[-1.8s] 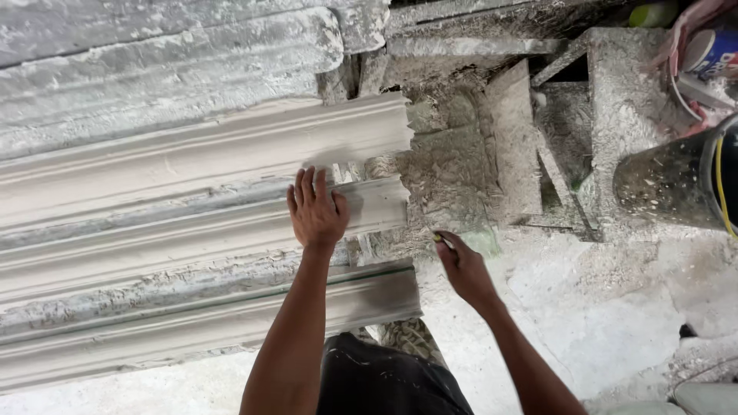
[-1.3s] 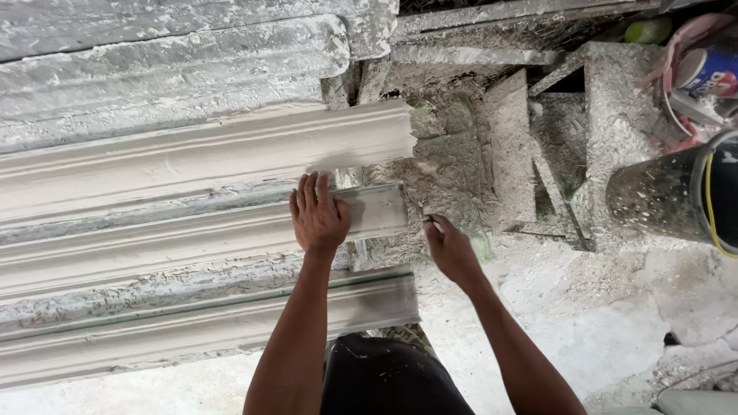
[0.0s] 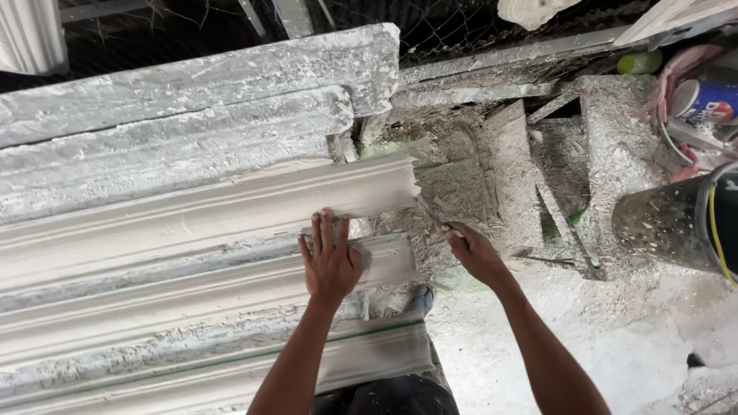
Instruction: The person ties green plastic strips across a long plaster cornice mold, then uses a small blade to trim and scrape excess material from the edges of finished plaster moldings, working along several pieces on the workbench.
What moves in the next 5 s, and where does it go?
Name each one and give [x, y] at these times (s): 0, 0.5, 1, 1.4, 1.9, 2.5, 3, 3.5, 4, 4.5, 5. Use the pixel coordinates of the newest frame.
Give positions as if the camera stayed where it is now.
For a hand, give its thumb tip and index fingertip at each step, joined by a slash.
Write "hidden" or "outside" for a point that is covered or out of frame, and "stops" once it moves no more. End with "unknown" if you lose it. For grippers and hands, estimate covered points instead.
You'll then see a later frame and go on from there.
small knife with dark handle: [441, 224] [463, 228] [430, 224] [431, 226] [448, 234] [429, 236] [437, 231] [467, 248] [481, 263] [472, 278] [473, 260]
left hand: [351, 249]/[345, 215] [343, 248]/[338, 215] [344, 248]/[338, 215] [345, 245]/[339, 213] [329, 177]/[317, 155] [328, 184]/[318, 162] [329, 187]/[320, 162] [330, 186]/[324, 162] [336, 187]/[328, 168] [378, 160]/[375, 149] [373, 160]/[367, 169]
right hand: [460, 238]/[457, 230] [461, 236]/[453, 229] [446, 242]/[443, 231] [442, 238]/[440, 228] [456, 247]/[453, 238] [444, 255]/[440, 244] [444, 249]/[444, 238] [465, 257]/[465, 247] [484, 278]/[481, 270] [479, 295]/[477, 284] [464, 260]/[464, 253]

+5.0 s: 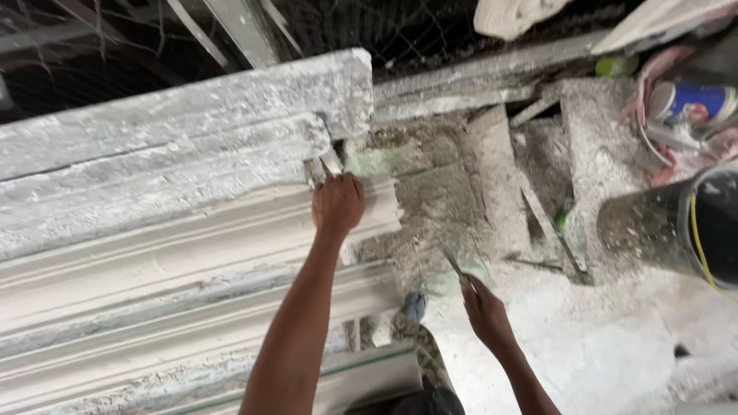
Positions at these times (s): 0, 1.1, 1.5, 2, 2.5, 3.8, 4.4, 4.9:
small knife with dark handle: [461, 276] [457, 241] [421, 206] [405, 193] [420, 173] outside outside outside
left hand: [355, 179]/[349, 187] [358, 183]/[354, 190] [358, 181]/[353, 188] [357, 178]/[353, 188] [353, 165]/[350, 162] outside outside outside
right hand: [452, 277]/[452, 267] [457, 254]/[455, 241] [432, 215]/[430, 208] [411, 202]/[415, 203] [421, 187]/[430, 194] outside outside outside

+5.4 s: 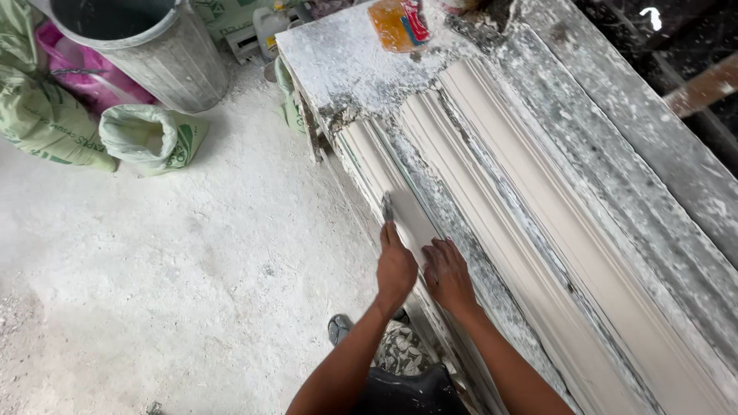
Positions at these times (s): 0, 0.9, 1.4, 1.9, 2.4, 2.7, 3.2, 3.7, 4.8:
small knife with dark handle: [389, 219] [354, 171] [349, 206] [378, 229] [376, 226] [429, 316] [452, 351] [457, 357] outside
left hand: [407, 249]/[388, 222] [359, 192]/[350, 168] [326, 217]/[340, 208] [356, 222]/[367, 230] [351, 222]/[370, 229] [408, 315]/[421, 322] [434, 345]/[446, 356] [438, 354]/[455, 362] outside
right hand: [426, 265]/[426, 244] [417, 267]/[419, 244] [430, 285]/[446, 271] [427, 339]/[461, 333] [440, 346]/[478, 352] [456, 374]/[493, 384] outside outside outside

